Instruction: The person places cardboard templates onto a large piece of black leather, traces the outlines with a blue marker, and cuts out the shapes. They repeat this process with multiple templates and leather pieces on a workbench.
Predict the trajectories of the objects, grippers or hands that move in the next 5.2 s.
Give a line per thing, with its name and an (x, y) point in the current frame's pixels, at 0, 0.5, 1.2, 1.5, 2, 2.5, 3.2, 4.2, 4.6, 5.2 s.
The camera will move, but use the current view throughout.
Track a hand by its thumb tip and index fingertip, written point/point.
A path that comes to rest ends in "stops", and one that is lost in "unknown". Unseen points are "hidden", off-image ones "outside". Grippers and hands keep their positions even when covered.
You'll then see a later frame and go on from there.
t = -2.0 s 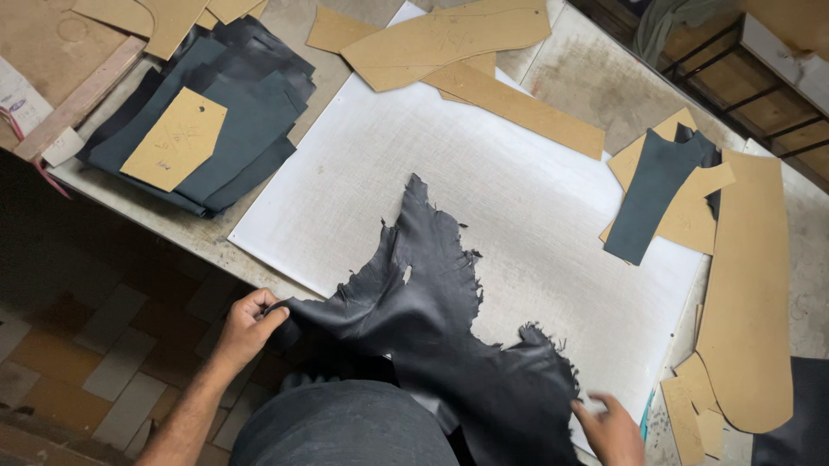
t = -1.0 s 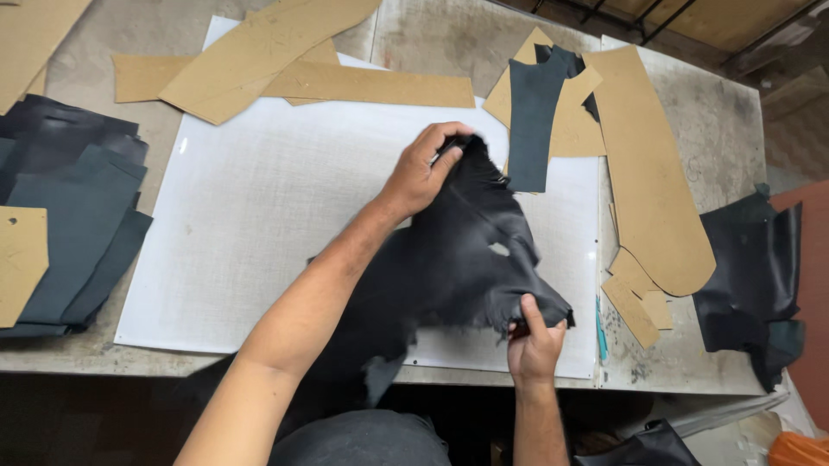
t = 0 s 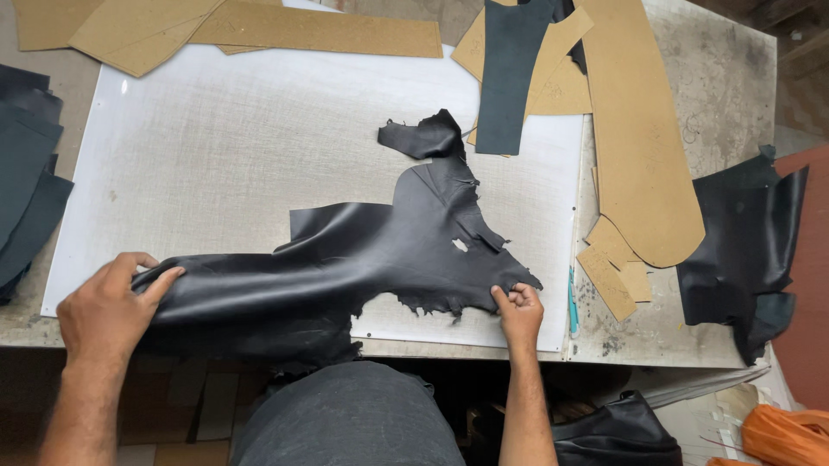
large ragged black leather piece: (369, 259) (381, 263) (358, 252) (327, 268) (327, 275) (365, 265) (349, 301) stops
curved cardboard yoke template: (560, 45) (560, 45) (560, 45) (560, 45) (523, 91) (512, 237) (405, 245) (394, 257) (391, 259) (383, 271)
dark teal leather yoke piece: (508, 75) (508, 75) (508, 75) (508, 75) (508, 55) (522, 102) stops
left hand: (177, 282)/(147, 272) (366, 240)/(361, 203) (438, 320)/(460, 271) (443, 269)/(440, 215) (444, 257)/(435, 205) (359, 257)/(333, 210) (362, 237)/(373, 209) (288, 277)/(286, 258) (282, 296)/(283, 284) (299, 313)/(280, 265)
right hand: (495, 286)/(506, 284) (503, 291)/(509, 295) (472, 183)/(493, 159) (466, 166)/(521, 147) (546, 107)/(541, 111) (552, 304)/(535, 284) (513, 314)/(517, 298) (498, 317)/(502, 310) (499, 313)/(500, 302) (494, 317)/(498, 299)

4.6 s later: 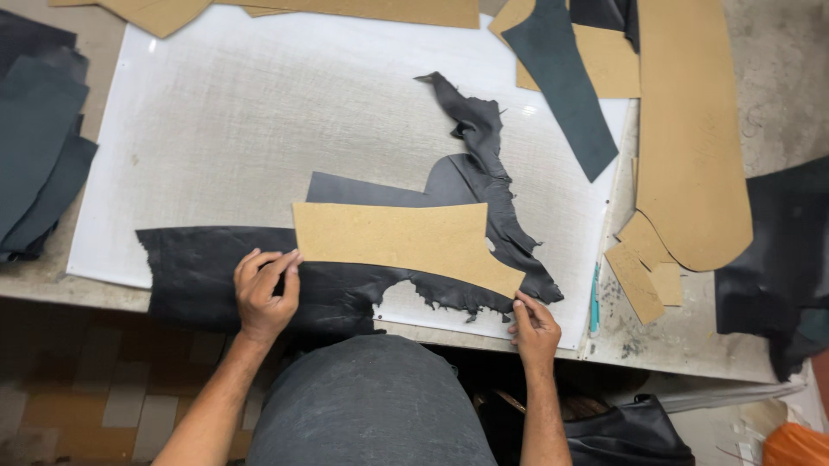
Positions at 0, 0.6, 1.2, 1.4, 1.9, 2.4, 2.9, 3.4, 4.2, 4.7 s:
large ragged black leather piece: (350, 287) (350, 287) (350, 287) (350, 287) (354, 257) (349, 236) (382, 213) (389, 209) (398, 267) (438, 263)
curved cardboard yoke template: (408, 239) (399, 251) (398, 264) (409, 262) (592, 119) stops
left hand: (295, 268)/(296, 256) (311, 286)/(295, 236) (304, 304)/(290, 259) (308, 308)/(293, 254) (180, 253)/(145, 234) (183, 160)/(162, 161) (224, 172)/(192, 151) (201, 182)/(200, 181) (215, 339)/(210, 318) (413, 239)/(405, 224)
right hand: (515, 304)/(517, 293) (509, 308)/(515, 290) (524, 297)/(517, 296) (525, 282)/(510, 282) (602, 211)/(643, 206) (525, 180)/(532, 176) (542, 253)/(574, 242) (539, 263)/(553, 263) (552, 264)/(557, 255) (547, 237)/(544, 226)

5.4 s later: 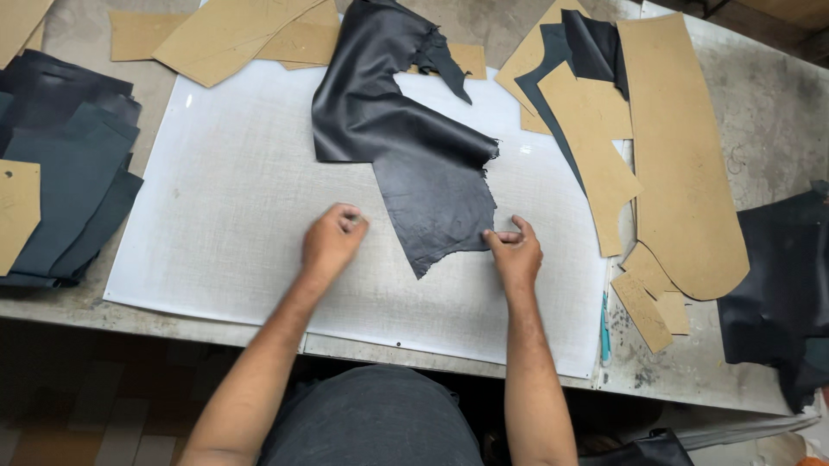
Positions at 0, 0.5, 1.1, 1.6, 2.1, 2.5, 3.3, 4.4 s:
large ragged black leather piece: (402, 136) (415, 149) (412, 158) (402, 164) (381, 155) stops
large cardboard sleeve template: (680, 155) (680, 155) (680, 155) (680, 155) (680, 155) (680, 155) (818, 147) (638, 119)
blue pen-shaped cutter: (605, 331) (605, 331) (605, 331) (606, 322) (611, 333) (687, 365) outside (697, 312)
small rounded rectangular cardboard template: (674, 313) (674, 313) (674, 313) (674, 313) (674, 313) (674, 313) (674, 313) (655, 324)
left hand: (367, 226)/(356, 218) (420, 273)/(410, 267) (450, 261)/(432, 210) (436, 262)/(408, 210) (401, 248)/(367, 202) (398, 245)/(363, 207) (405, 254)/(372, 214) (403, 240)/(383, 203)
right hand: (487, 237)/(510, 222) (474, 272)/(491, 254) (488, 264)/(501, 244) (594, 318)/(604, 304) (609, 342)/(617, 328) (697, 340)/(691, 332) outside (663, 299)/(686, 308)

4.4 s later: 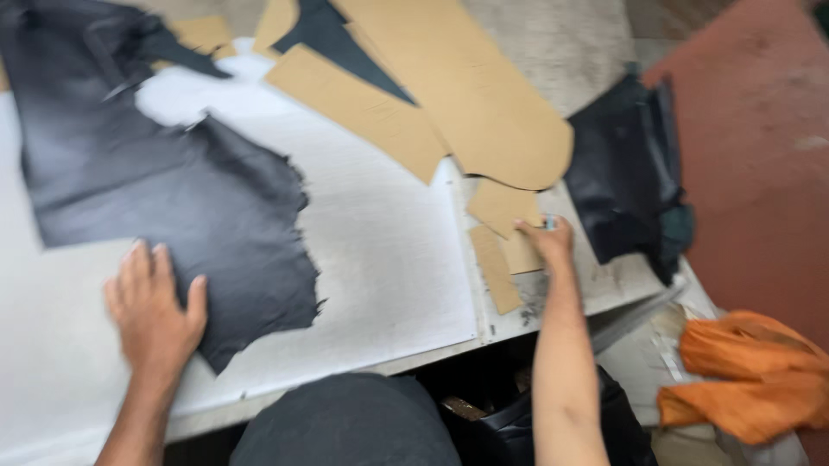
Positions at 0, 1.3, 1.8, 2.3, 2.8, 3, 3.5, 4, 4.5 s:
blue pen-shaped cutter: (549, 224) (241, 282) (260, 289) (267, 249) hidden hidden hidden hidden (287, 290)
small rounded rectangular cardboard template: (521, 249) (212, 314) (209, 310) (204, 309) (217, 307) (204, 317) (247, 280) (248, 300) (256, 296)
left hand: (202, 281)/(159, 248) (181, 374)/(178, 359) (167, 373)/(163, 353) (219, 362)/(203, 336) (269, 362)/(236, 335) (256, 362)/(222, 334) (221, 275)/(257, 253) (218, 303)/(273, 270) (219, 302)/(275, 266)
right hand: (517, 224)/(540, 224) (247, 274)/(244, 260) (280, 281)/(272, 271) (298, 247)/(291, 234) (168, 319)/(144, 316) (258, 272)/(227, 268) (227, 332)/(198, 325) (325, 279)/(298, 280) (318, 299)/(309, 270)

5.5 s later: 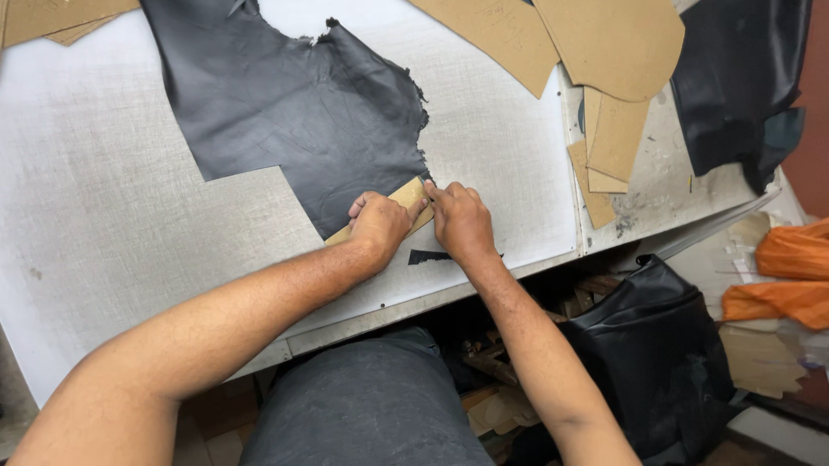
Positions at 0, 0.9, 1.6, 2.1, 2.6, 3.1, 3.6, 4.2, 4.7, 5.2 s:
large ragged black leather piece: (298, 110) (298, 110) (298, 110) (298, 110) (297, 143) (288, 145) stops
blue pen-shaped cutter: hidden (471, 262) (482, 247) (565, 158) (424, 212) (532, 180) (567, 162) (551, 182) (424, 229) (430, 230)
small rounded rectangular cardboard template: (392, 211) (390, 222) (477, 298) (488, 151) (488, 151) (488, 151) (500, 161) (494, 167) (355, 259) (356, 263)
small rectangular leather piece: hidden hidden (423, 287) (511, 166) (511, 166) (511, 166) (556, 127) (546, 104) stops
thin black leather offcut: (430, 256) (448, 269) (452, 297) (455, 316) stops
left hand: (365, 241)/(423, 200) (390, 245)/(394, 227) (420, 303)/(415, 303) (291, 255)/(278, 258) (301, 261)/(293, 264) (420, 310)/(403, 244) (301, 221)/(243, 170) (310, 273)/(241, 191) (304, 285)/(303, 266) (314, 288)/(314, 279)
right hand: (437, 209)/(427, 190) (485, 264)/(465, 249) (459, 275)/(447, 251) (530, 169)/(543, 151) (399, 230)/(411, 223) (505, 190)/(543, 165) (536, 152)/(557, 143) (524, 175)/(549, 150) (400, 238)/(399, 210) (401, 243)/(402, 220)

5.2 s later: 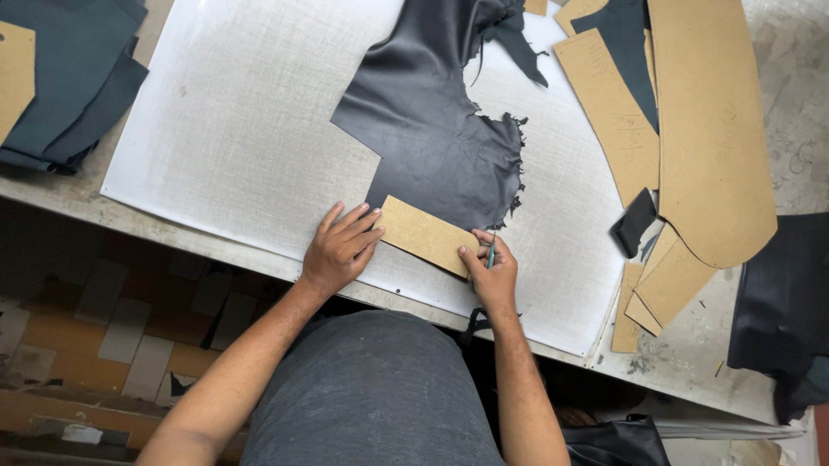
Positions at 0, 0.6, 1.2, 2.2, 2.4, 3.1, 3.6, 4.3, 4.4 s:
blue pen-shaped cutter: (491, 254) (482, 260) (491, 254) (486, 261) (484, 264) (483, 262) (474, 231) (412, 125) (422, 112)
small rounded rectangular cardboard template: (427, 236) (419, 215) (425, 218) (420, 216) (421, 220) (414, 219) (407, 223) (411, 222) (413, 221)
left hand: (376, 239)/(381, 232) (369, 230)/(385, 214) (450, 250)/(463, 224) (445, 250)/(461, 222) (390, 241)/(397, 208) (371, 235)/(378, 214) (438, 275)/(435, 236) (455, 283)/(447, 238) (457, 284)/(449, 239)
right hand: (462, 249)/(472, 233) (478, 258)/(473, 238) (472, 245)/(474, 259) (465, 256)/(470, 254) (465, 255)/(469, 251) (464, 255)/(467, 252) (472, 241)/(473, 223) (399, 183)/(376, 185) (406, 166)/(386, 170)

